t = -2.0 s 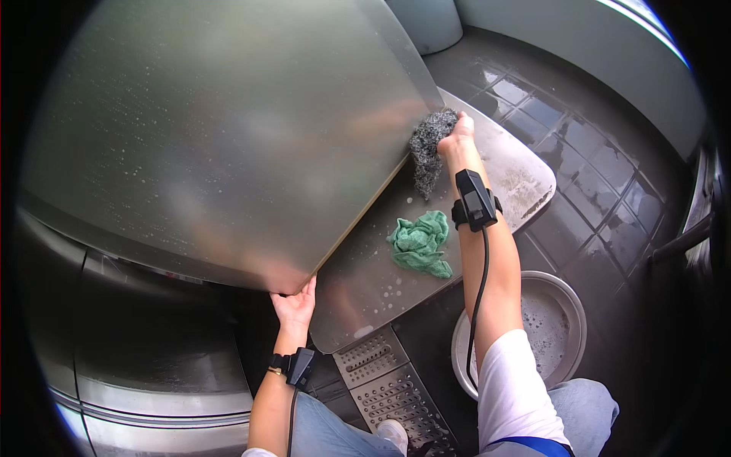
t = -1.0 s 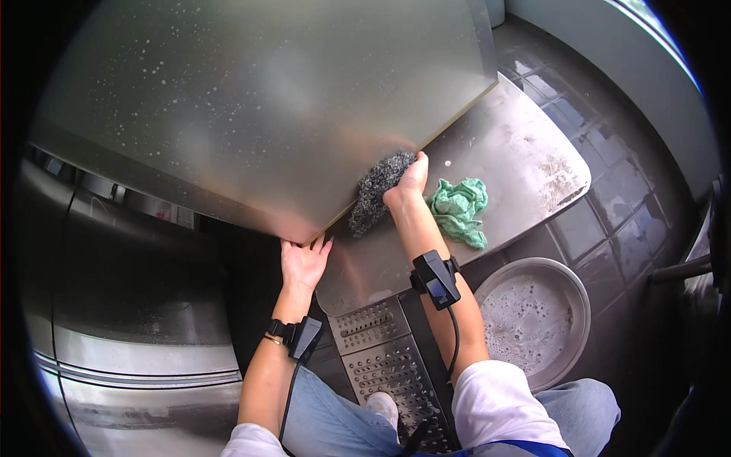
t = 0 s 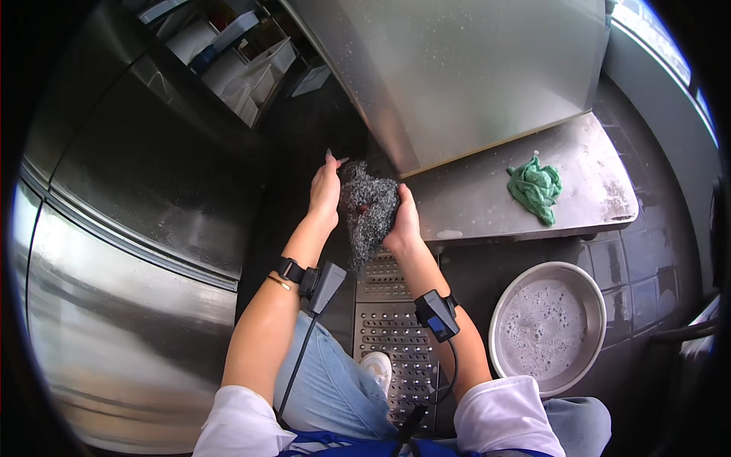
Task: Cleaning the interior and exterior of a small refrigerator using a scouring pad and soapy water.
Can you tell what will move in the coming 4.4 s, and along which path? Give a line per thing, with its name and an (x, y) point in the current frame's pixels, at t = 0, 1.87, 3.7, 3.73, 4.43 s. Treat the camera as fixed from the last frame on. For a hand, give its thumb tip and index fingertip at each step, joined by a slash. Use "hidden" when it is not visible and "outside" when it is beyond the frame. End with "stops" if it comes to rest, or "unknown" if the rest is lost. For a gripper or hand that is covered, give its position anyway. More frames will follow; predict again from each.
lower refrigerator door: (468, 69) (652, 45) hidden hidden hidden
left hand: (328, 149)/(342, 157) (540, 317)/(530, 230) (636, 262)/(641, 283) (640, 262)/(644, 283) (650, 243)/(660, 279)

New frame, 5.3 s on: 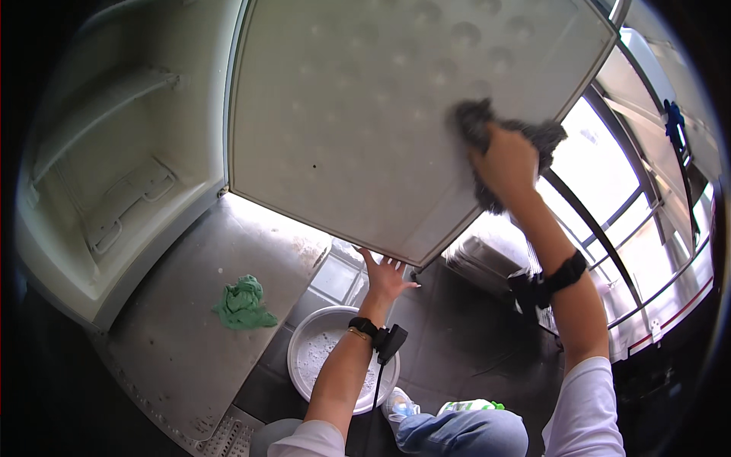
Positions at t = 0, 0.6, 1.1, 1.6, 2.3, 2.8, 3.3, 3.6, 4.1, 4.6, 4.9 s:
steel wool scouring pad: (503, 139) (416, 135) (286, 180) (411, 154) (329, 292) (369, 345) (410, 350) (414, 343) stops
green cloth: (243, 304) (243, 304) (243, 304) (243, 304) (243, 304) (243, 304) (243, 304) (243, 304) (248, 300) (356, 323) (353, 337)
lower refrigerator door: (400, 109) (404, 107) (394, 111) (408, 102) (413, 243) stops
left hand: (356, 248)/(394, 248) (361, 251)/(399, 249) (358, 257)/(398, 248) (363, 252)/(404, 249) (350, 252)/(386, 258) (377, 302)/(392, 312) (339, 367)/(329, 367) (332, 344)/(316, 337) (242, 277)/(221, 267) (354, 301)/(345, 305) (333, 304)/(325, 312)
right hand: (467, 155)/(481, 145) (388, 153)/(394, 153) (316, 196)/(319, 195) (412, 181)/(412, 167) (379, 272)/(381, 273) (388, 320)/(386, 305) (410, 329)/(413, 316) (347, 360)/(351, 357) (344, 346)/(347, 345) (359, 302)/(341, 309) (360, 329)/(355, 331)

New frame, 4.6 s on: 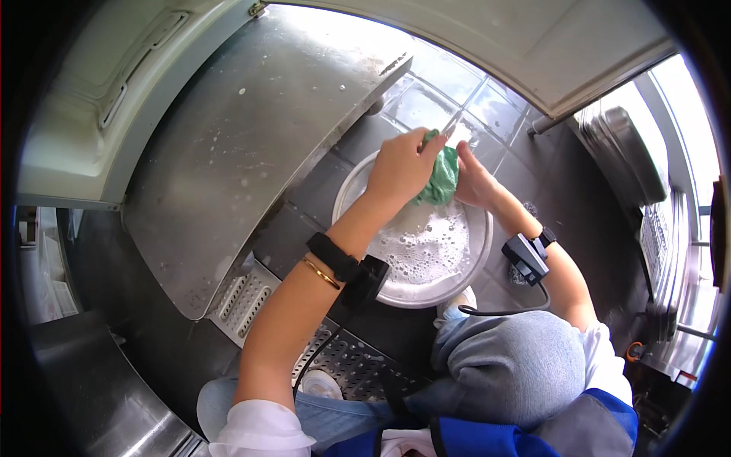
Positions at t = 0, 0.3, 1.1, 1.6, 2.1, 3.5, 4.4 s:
green cloth: (440, 171) (434, 194) (428, 177) (413, 217) (413, 203) (414, 220) (442, 166)
left hand: (442, 135)/(429, 142) (412, 138)/(401, 151) (385, 171)/(379, 156) (406, 229)/(396, 218) (409, 238)/(401, 200) (400, 241)/(391, 233) (430, 163)/(430, 155)
right hand: (453, 144)/(427, 152) (447, 184)/(442, 186) (479, 196)/(484, 185) (439, 221)/(439, 201) (420, 228)/(416, 194) (444, 229)/(438, 217) (454, 152)/(440, 131)

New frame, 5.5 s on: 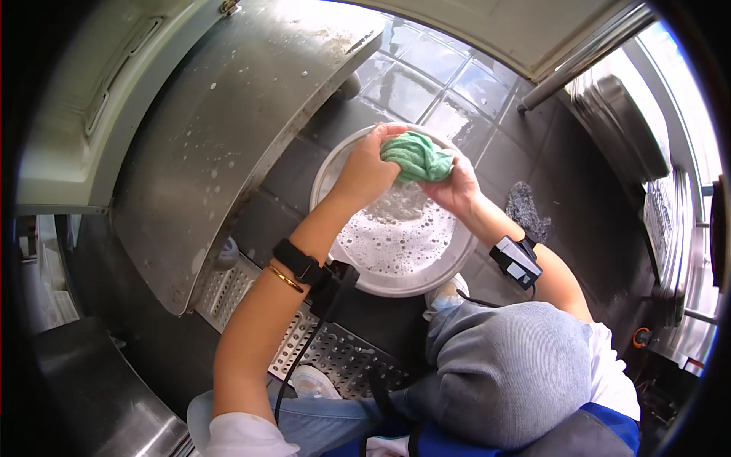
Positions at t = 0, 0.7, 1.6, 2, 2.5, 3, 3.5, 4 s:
green cloth: (417, 158) (421, 172) (402, 181) (390, 183) (402, 170) (418, 167) outside hidden
left hand: (400, 160)/(409, 132) (383, 156)/(388, 148) (380, 190)/(393, 150) (395, 212)/(402, 205) (410, 198)/(402, 182) (346, 172)/(333, 156) (94, 248)/(100, 248) unknown
right hand: (442, 148)/(423, 140) (448, 139)/(424, 144) (410, 202)/(408, 188) (405, 174)/(401, 166) (415, 187)/(411, 163) (409, 154)/(426, 153) unknown

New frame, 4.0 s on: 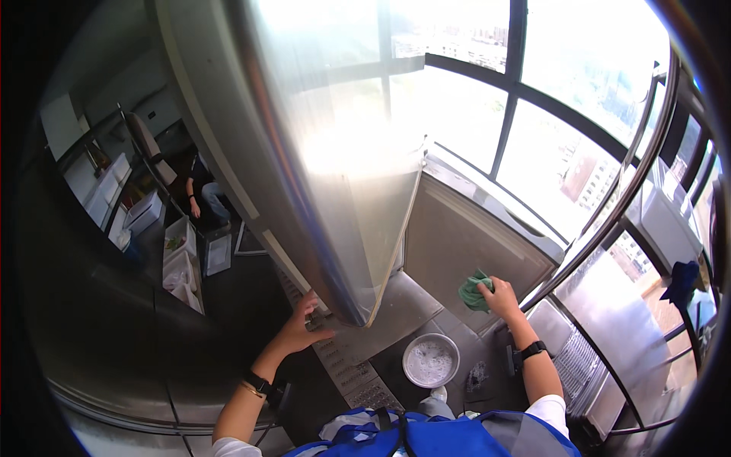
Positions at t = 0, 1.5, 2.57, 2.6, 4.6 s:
green cloth: (475, 291) (411, 273) (447, 247) (461, 258) outside
lower refrigerator door: (468, 251) (409, 249) (372, 265) stops
left hand: (335, 332)/(314, 293) (396, 289)/(394, 283) (257, 203)/(209, 201) (257, 205)/(209, 210) (293, 211)/(297, 223)
right hand: (479, 285)/(485, 283) (406, 297)/(399, 269) (450, 237)/(445, 236) (469, 249)/(463, 249) outside

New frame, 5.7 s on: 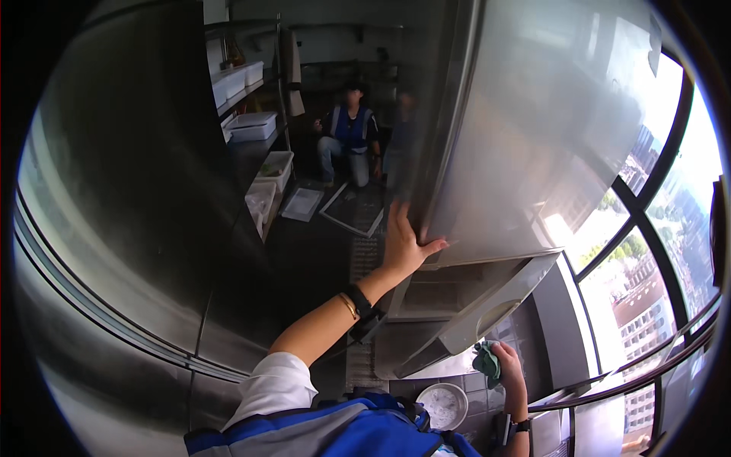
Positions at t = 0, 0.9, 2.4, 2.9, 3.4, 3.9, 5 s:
green cloth: (485, 362) (497, 285) (510, 287) (525, 279) (531, 266) (517, 284) (514, 292)
lower refrigerator door: (480, 320) (463, 314) (485, 298) (486, 298) (483, 298) (476, 295) (461, 285)
left hand: (444, 242)/(406, 203) (406, 247)/(375, 224) (457, 303)/(453, 284) (458, 305)/(453, 285) (459, 301)/(453, 282) (451, 295)/(444, 276) (442, 279)/(429, 259)
right hand: (494, 344)/(485, 348) (498, 277)/(501, 267) (518, 284)/(520, 283) (530, 275)/(531, 273) (534, 267)/(539, 264) (521, 284)/(523, 283) (517, 292)/(518, 290)

